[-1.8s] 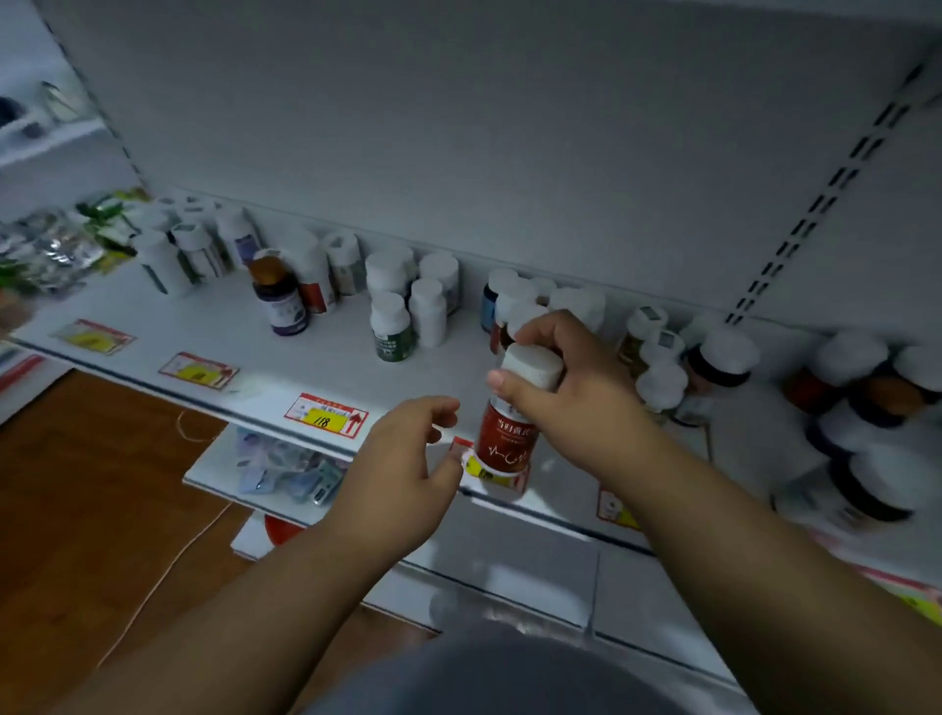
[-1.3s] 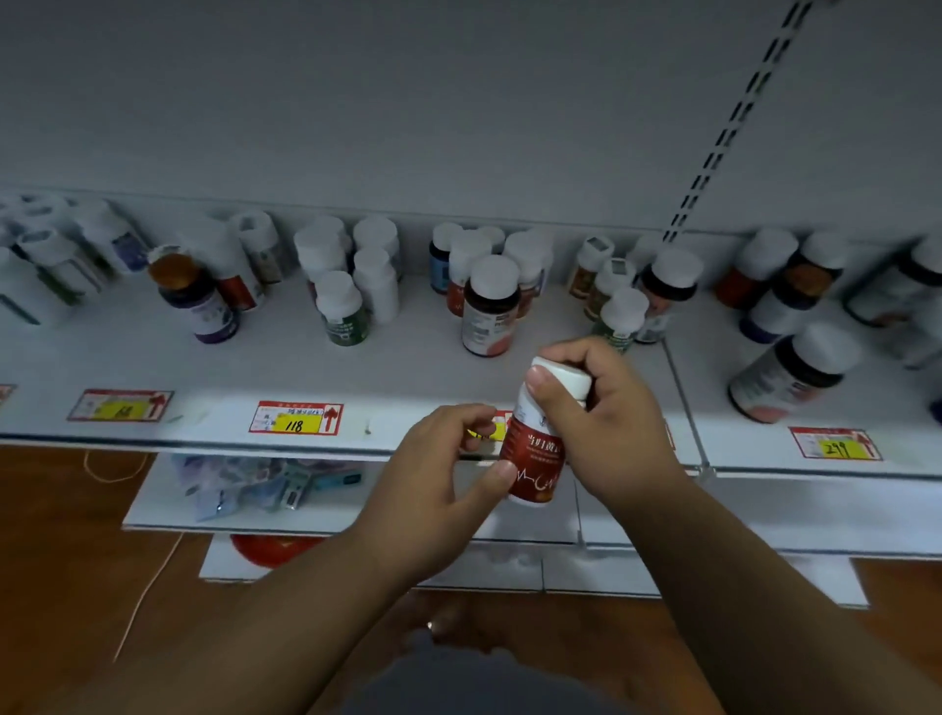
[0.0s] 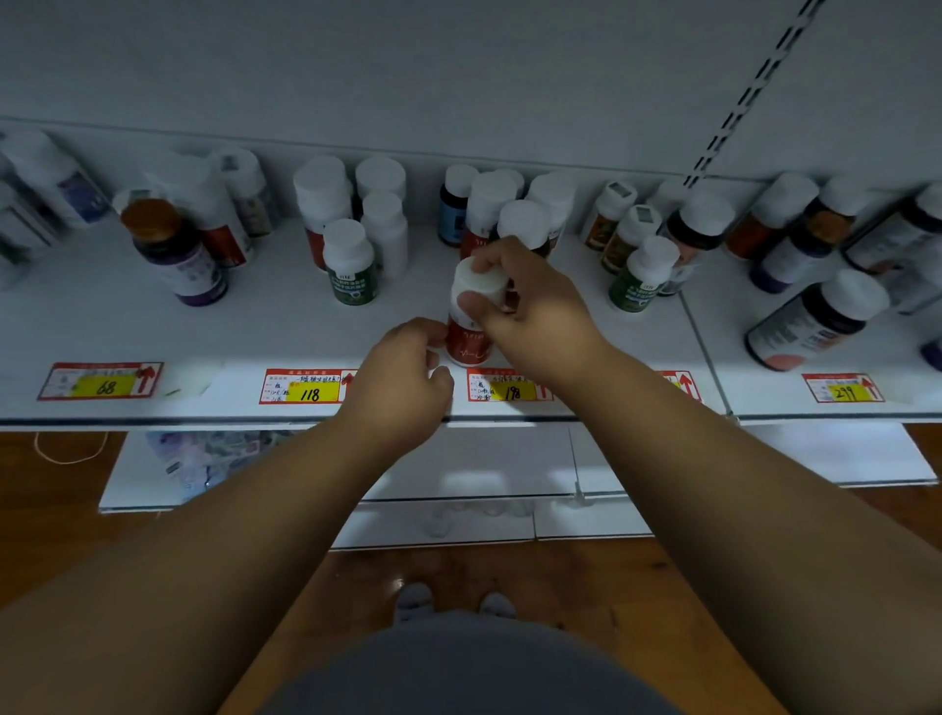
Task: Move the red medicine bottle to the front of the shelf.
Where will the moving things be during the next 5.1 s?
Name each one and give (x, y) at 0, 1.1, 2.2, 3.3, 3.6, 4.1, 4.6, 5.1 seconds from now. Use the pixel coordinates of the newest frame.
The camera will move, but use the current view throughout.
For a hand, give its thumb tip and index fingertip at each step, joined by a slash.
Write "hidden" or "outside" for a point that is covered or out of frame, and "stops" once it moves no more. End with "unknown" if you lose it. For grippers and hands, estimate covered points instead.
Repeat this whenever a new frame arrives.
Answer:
red-label bottle with white cap: (474, 313) (639, 339) hidden hidden hidden hidden hidden hidden
left hand: (442, 361)/(452, 328) (923, 401)/outside outside outside outside outside outside outside
right hand: (463, 297)/(477, 270) outside outside outside outside outside outside outside

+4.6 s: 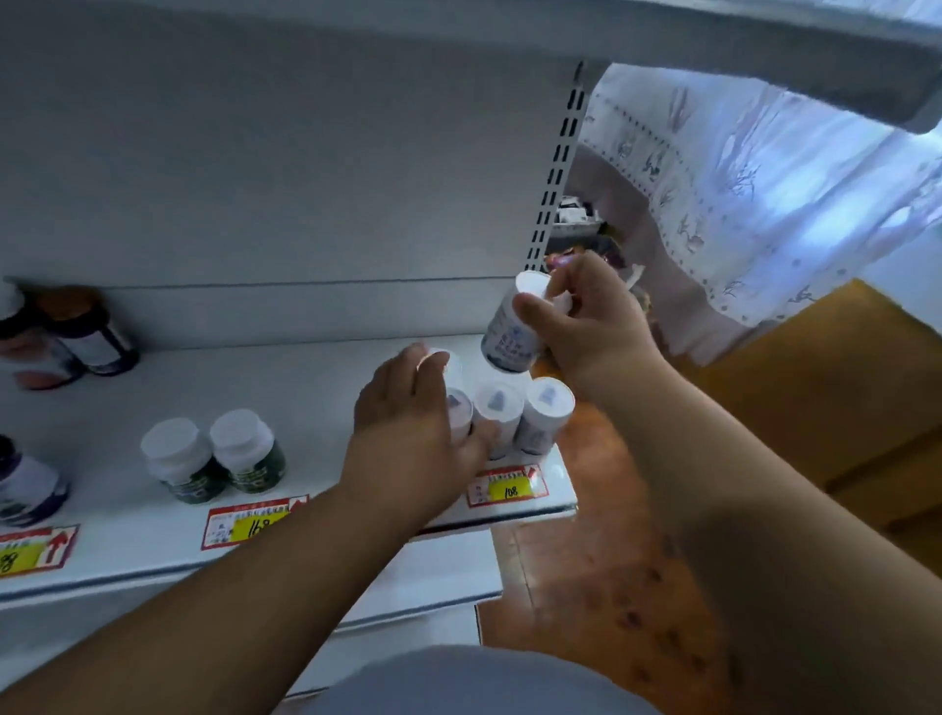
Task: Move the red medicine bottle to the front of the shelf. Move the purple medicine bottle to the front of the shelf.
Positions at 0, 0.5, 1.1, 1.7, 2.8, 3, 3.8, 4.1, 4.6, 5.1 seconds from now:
white bottle with blue logo: (518, 321) (477, 364) (479, 364) (489, 366) stops
purple bottle with copper cap: (88, 330) (88, 330) (88, 330) (88, 330) (40, 334) outside outside outside outside outside
left hand: (496, 421)/(446, 352) (512, 389)/(445, 342) (508, 387)/(450, 339) (159, 424)/(147, 390) outside outside outside outside outside outside
right hand: (508, 294)/(546, 296) (481, 364)/(490, 356) (482, 343)/(486, 341) (200, 343)/(203, 347) (39, 286)/(68, 279) outside outside outside outside outside/(38, 454)

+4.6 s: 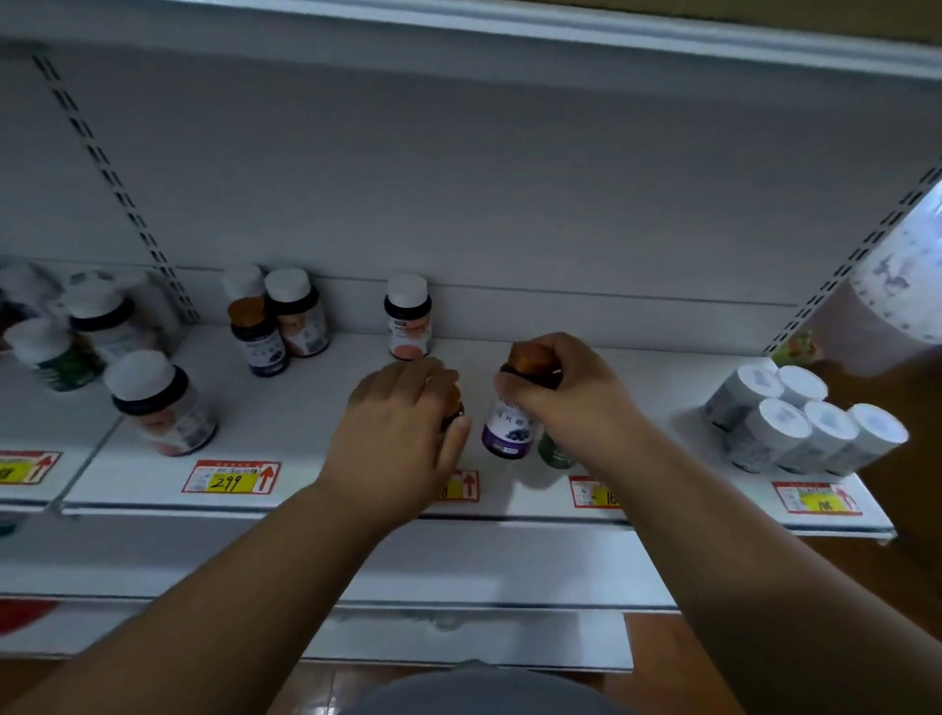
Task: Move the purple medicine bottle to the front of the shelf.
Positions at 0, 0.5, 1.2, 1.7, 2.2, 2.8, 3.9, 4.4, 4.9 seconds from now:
purple bottle with copper cap: (517, 402) (480, 428) (473, 418) stops
dark bottle with pink label and white cap: (409, 315) (409, 315) (409, 315) (405, 319) (281, 350) (229, 396) (214, 400) stops
purple bottle with copper cap: (258, 336) (258, 336) (258, 336) (258, 336) (258, 336) (258, 336) (254, 336) (224, 289) (379, 303)
left hand: (462, 419)/(447, 391) (444, 432)/(444, 387) (411, 389)/(408, 355) (350, 352)/(334, 319) (252, 361)/(263, 310) (118, 405)/(142, 362) (110, 363)/(134, 318) (93, 329)/(120, 289) (250, 398)/(297, 358)
right hand: (495, 375)/(516, 357) (463, 427)/(484, 409) (442, 303)/(447, 277) (395, 309)/(409, 273) (257, 279)/(285, 288) (197, 382)/(219, 349) (227, 302)/(244, 302) (210, 237)/(229, 247) (373, 244)/(394, 237)

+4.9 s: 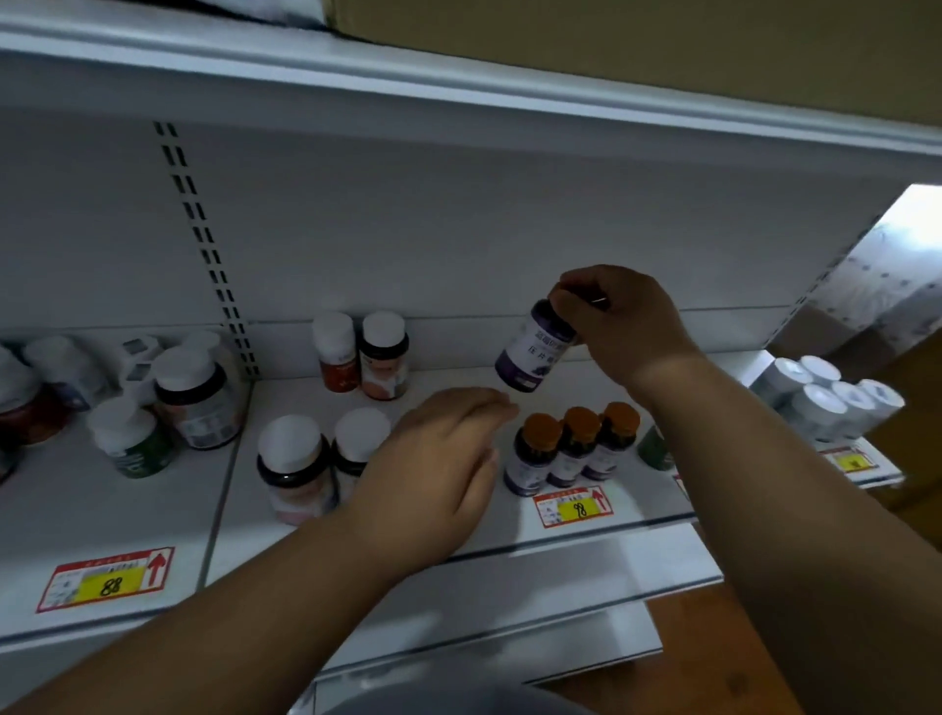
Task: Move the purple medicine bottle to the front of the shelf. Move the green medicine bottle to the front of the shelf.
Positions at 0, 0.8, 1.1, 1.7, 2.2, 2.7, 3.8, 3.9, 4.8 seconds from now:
purple bottle with copper cap: (540, 341) (524, 407) stops
dark bottle with pink label and white cap: (384, 355) (384, 355) (384, 355) (384, 355) (385, 358) (443, 378) (428, 455) stops
left hand: (488, 447)/(509, 403) (555, 482)/(551, 435) (557, 487)/(553, 435) (471, 448)/(473, 392) (317, 407)/(328, 367) (371, 405)/(375, 362) (361, 512)/(370, 432) (366, 509)/(373, 432) (269, 411)/(253, 369)
right hand: (557, 289)/(557, 279) (517, 396)/(520, 393) (519, 390)/(517, 389) (454, 357)/(449, 344) (376, 334)/(394, 317) (439, 286)/(440, 288) (424, 450)/(415, 417) (419, 447)/(412, 416) (316, 334)/(323, 300)

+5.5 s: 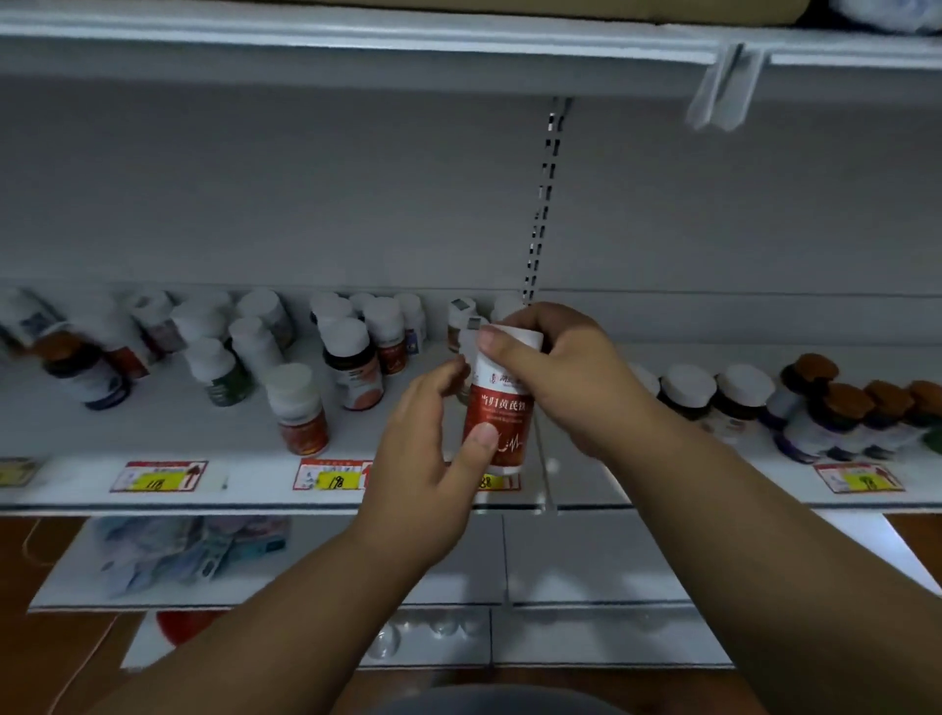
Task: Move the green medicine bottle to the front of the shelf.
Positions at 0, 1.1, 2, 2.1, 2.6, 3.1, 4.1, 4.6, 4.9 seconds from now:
red-label bottle with white cap: (500, 400) (342, 413) (338, 405) stops
green-label bottle with white cap: (471, 374) (471, 374) (454, 382) (454, 382) (449, 381) (471, 471) outside outside outside
left hand: (491, 421)/(467, 356) (253, 435)/(286, 385) (395, 406)/(410, 350) (407, 404)/(418, 350) (419, 385)/(410, 344) (453, 502)/(477, 430) outside outside outside
right hand: (476, 328)/(493, 335) (295, 413)/(329, 380) (455, 382)/(461, 360) (458, 382)/(460, 361) (453, 338)/(453, 351) (478, 412)/(500, 425) outside outside outside

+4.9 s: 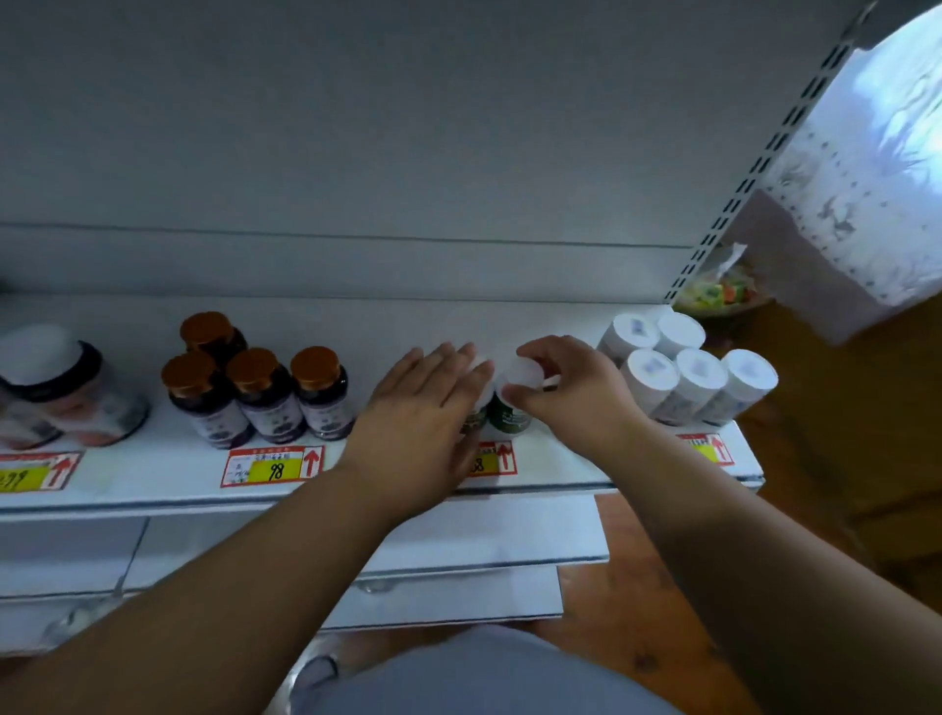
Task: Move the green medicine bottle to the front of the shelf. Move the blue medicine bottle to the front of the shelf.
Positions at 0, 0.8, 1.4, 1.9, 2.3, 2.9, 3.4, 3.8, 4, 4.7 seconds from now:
green-label bottle with white cap: (514, 397) (459, 409) (459, 409) (459, 409) (459, 409) (459, 409) hidden hidden hidden hidden
left hand: (468, 436)/(477, 365) (378, 435)/(374, 370) outside outside outside outside outside outside outside outside
right hand: (503, 388)/(518, 352) (394, 341)/(397, 300) outside outside outside outside outside outside outside outside

